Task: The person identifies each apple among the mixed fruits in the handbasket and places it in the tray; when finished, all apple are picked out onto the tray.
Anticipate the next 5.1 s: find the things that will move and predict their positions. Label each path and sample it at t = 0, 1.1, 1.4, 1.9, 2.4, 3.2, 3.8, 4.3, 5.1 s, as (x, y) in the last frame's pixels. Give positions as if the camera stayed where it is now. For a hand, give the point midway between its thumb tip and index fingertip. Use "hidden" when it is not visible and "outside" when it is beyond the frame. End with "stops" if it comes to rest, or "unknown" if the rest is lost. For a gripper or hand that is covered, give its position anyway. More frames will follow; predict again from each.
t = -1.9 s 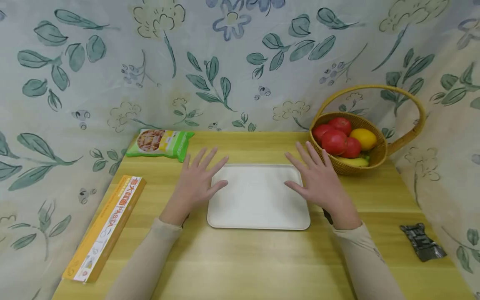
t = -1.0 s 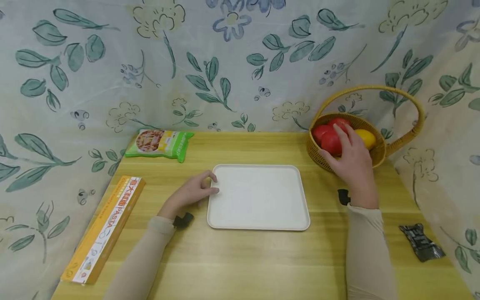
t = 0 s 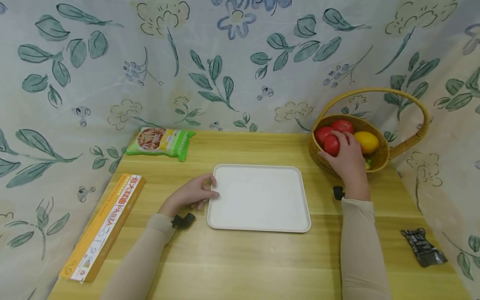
red apple: (332, 144) (340, 146) (342, 148) (347, 149) (320, 144) (255, 160) (232, 172) stops
right hand: (331, 141) (341, 141) (344, 144) (351, 145) (328, 139) (261, 157) (236, 169) (239, 169) (344, 129)

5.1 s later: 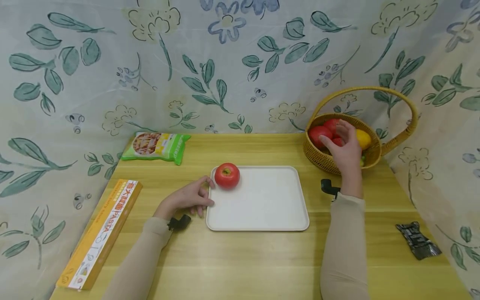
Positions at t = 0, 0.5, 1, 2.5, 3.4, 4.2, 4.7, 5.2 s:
red apple: (340, 146) (342, 148) (341, 148) (343, 146) (332, 136) (291, 141) (269, 160) (259, 174)
right hand: (335, 127) (349, 132) (350, 135) (351, 140) (338, 131) (298, 140) (277, 160) (265, 174)

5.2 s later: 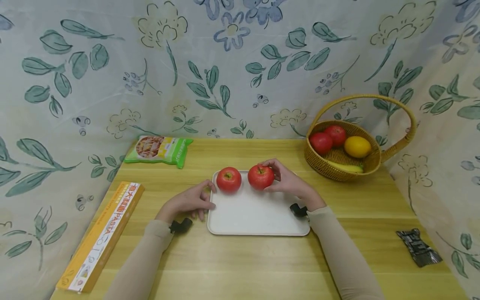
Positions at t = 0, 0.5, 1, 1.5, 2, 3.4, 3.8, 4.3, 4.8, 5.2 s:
right hand: (267, 178) (269, 180) (272, 180) (275, 175) (313, 147) (327, 136) (326, 138) (324, 139) (325, 140) (328, 141)

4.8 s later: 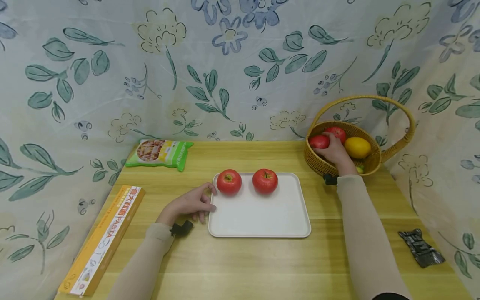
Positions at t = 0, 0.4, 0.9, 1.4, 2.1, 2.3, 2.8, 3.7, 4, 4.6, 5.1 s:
red apple: (319, 144) (320, 144) (321, 143) (328, 140) (325, 139) (321, 139) (309, 145) (257, 188) (239, 208) (230, 218) (229, 218)
right hand: (325, 141) (328, 142) (327, 140) (332, 137) (341, 130) (335, 130) (318, 136) (258, 185) (239, 206) (229, 217) (231, 211)

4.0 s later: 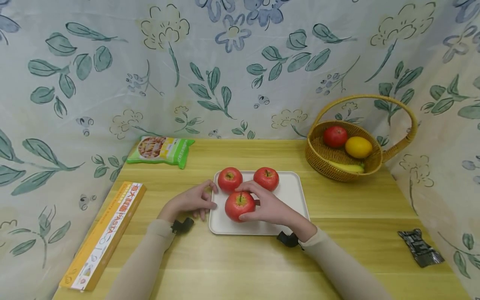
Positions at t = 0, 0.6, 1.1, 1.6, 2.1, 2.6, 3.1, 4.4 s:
red apple: (240, 206) (230, 216) stops
right hand: (240, 204) (230, 214) (232, 209) (295, 156) (349, 116) (355, 110) (349, 114) (337, 126)

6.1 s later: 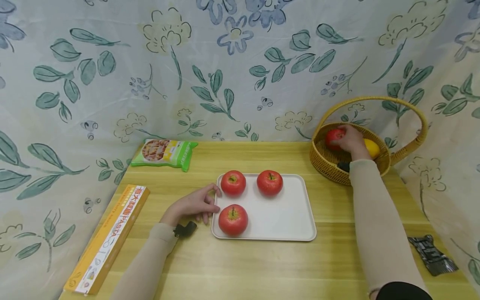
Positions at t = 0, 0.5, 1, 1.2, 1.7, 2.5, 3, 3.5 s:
red apple: (336, 138) (339, 133) (337, 135) (333, 140) (313, 160) (283, 196) (277, 213) hidden
right hand: (341, 134) (346, 124) (344, 129) (341, 134) (319, 155) (287, 196) (282, 213) unknown

